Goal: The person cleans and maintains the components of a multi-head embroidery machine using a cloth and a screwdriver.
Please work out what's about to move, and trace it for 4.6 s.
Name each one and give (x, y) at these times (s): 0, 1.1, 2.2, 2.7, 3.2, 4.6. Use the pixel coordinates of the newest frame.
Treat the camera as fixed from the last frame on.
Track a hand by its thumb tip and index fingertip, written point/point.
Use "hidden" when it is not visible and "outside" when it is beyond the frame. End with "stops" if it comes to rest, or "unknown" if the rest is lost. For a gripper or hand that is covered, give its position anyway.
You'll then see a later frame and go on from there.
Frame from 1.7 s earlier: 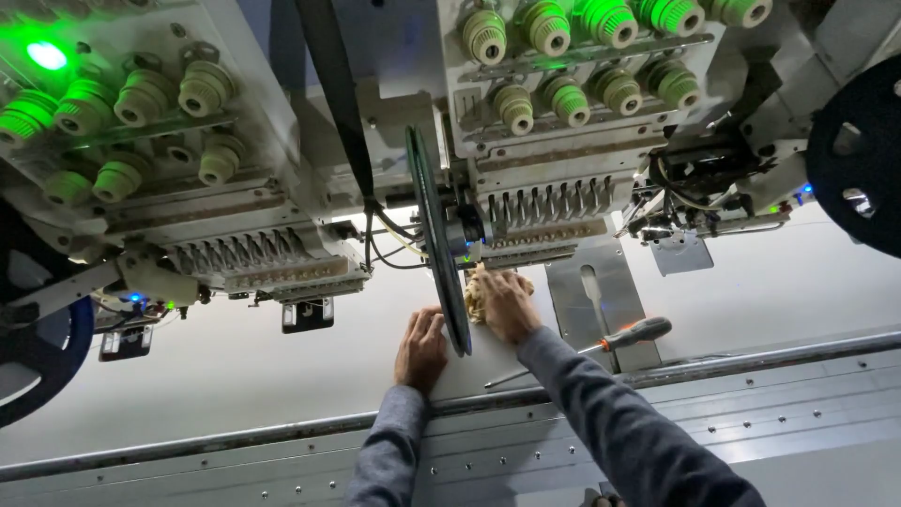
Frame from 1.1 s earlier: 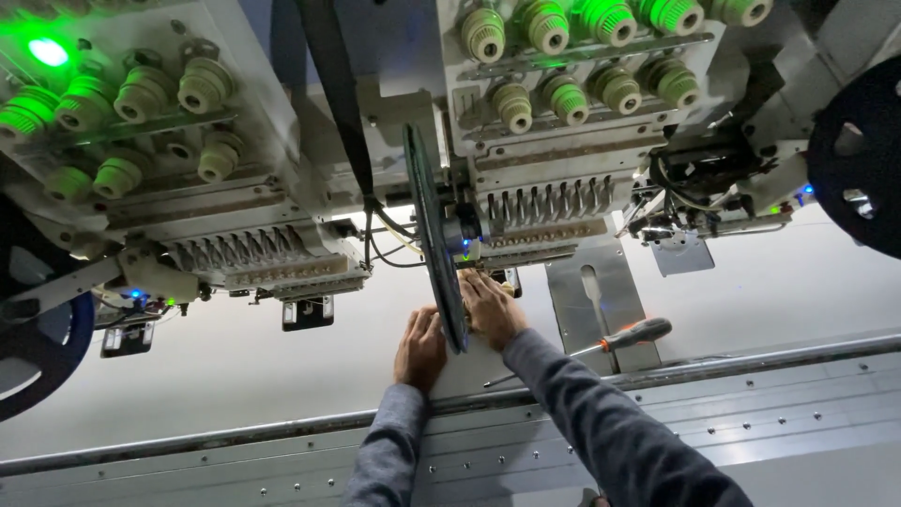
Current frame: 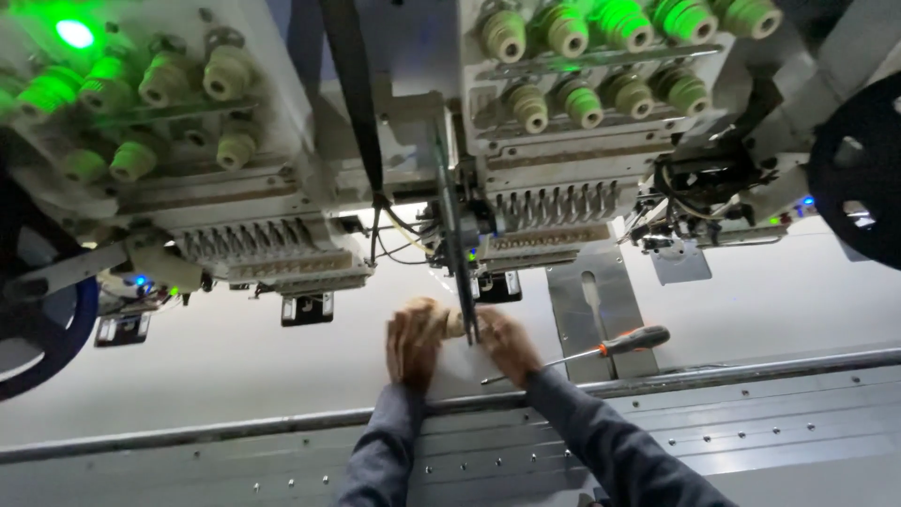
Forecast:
yellow cloth: (439, 320) (396, 297) stops
left hand: (434, 329)/(446, 311) (437, 325)/(434, 308) (446, 322)/(435, 300) (430, 312)/(428, 291) (430, 311)/(432, 292) (435, 317)/(432, 303)
right hand: (483, 319)/(468, 306) (465, 299)/(479, 261) (461, 303)/(477, 262) (464, 332)/(481, 280) (503, 348)/(491, 339) (525, 392)/(520, 387)

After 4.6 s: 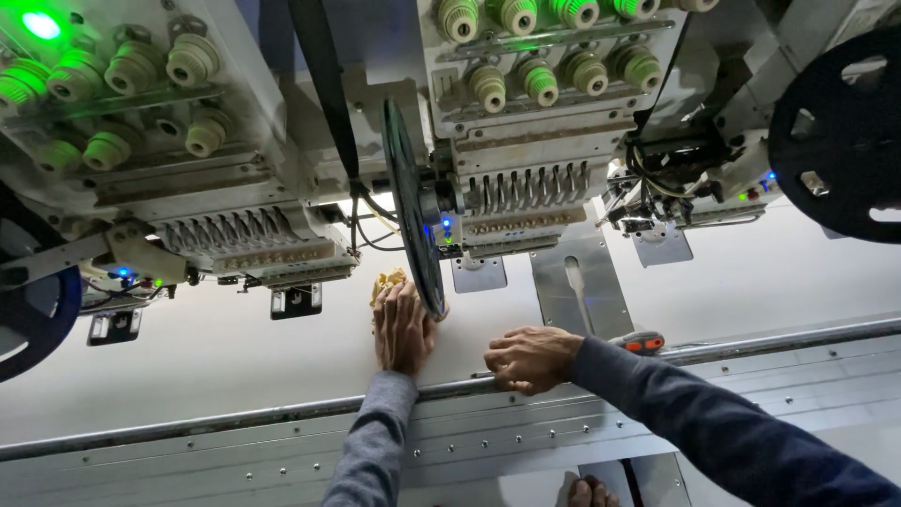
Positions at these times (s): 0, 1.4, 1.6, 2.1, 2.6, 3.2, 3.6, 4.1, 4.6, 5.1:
yellow cloth: (387, 289) (408, 299) (430, 300) (345, 324) (346, 336) stops
tiny screw: hidden hidden hidden hidden hidden hidden (487, 315) (484, 295) (492, 268) hidden
left hand: (427, 315)/(423, 301) (458, 318)/(458, 312) (476, 333)/(471, 326) (413, 324)/(399, 332) (508, 377)/(503, 378) (471, 322)/(475, 316) (469, 324)/(473, 303) (474, 324)/(475, 305) (465, 318)/(467, 304) (477, 327)/(476, 298)
right hand: (518, 386)/(513, 382) (496, 342)/(491, 340) (493, 341)/(489, 340) (495, 334)/(490, 330) (498, 329)/(492, 323) (498, 331)/(494, 325) (501, 321)/(494, 311) (485, 303)/(482, 296) (490, 272)/(491, 268) (499, 272)/(499, 267)

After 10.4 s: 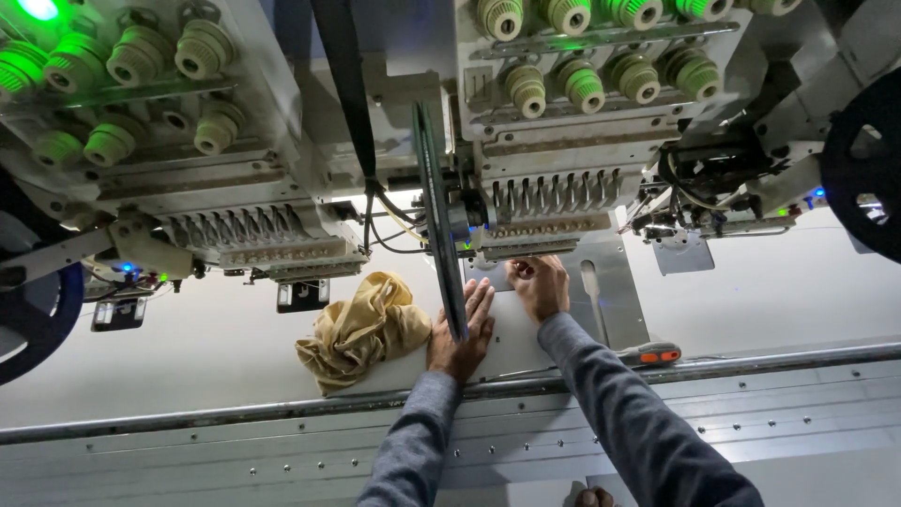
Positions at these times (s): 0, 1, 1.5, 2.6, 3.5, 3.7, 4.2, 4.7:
left hand: (490, 320)/(493, 289) (488, 318)/(491, 288) (479, 316)/(489, 286) (479, 317)/(477, 295) (481, 316)/(479, 303) (480, 314)/(477, 302) (477, 313)/(479, 291) (476, 315)/(477, 288)
right hand: (510, 266)/(516, 270) (502, 267)/(513, 271) (498, 339)/(495, 330) (483, 272)/(482, 266) (475, 271)/(478, 263) (481, 275)/(482, 263) stops

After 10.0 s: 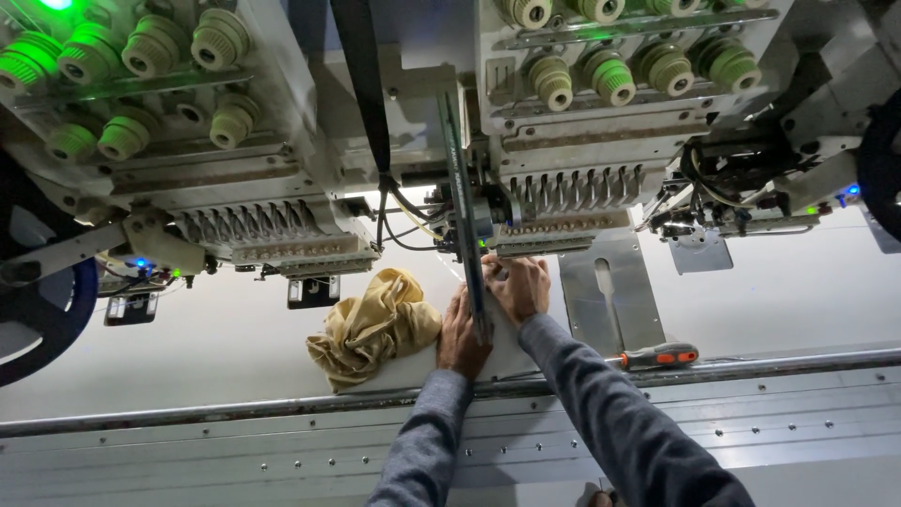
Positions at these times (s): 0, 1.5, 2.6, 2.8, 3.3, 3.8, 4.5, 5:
left hand: (486, 315)/(488, 299) (488, 306)/(480, 311) (488, 311)/(472, 266) (486, 311)/(474, 270) (491, 314)/(477, 268) (484, 310)/(467, 266) (484, 305)/(463, 263) (488, 316)/(473, 269)

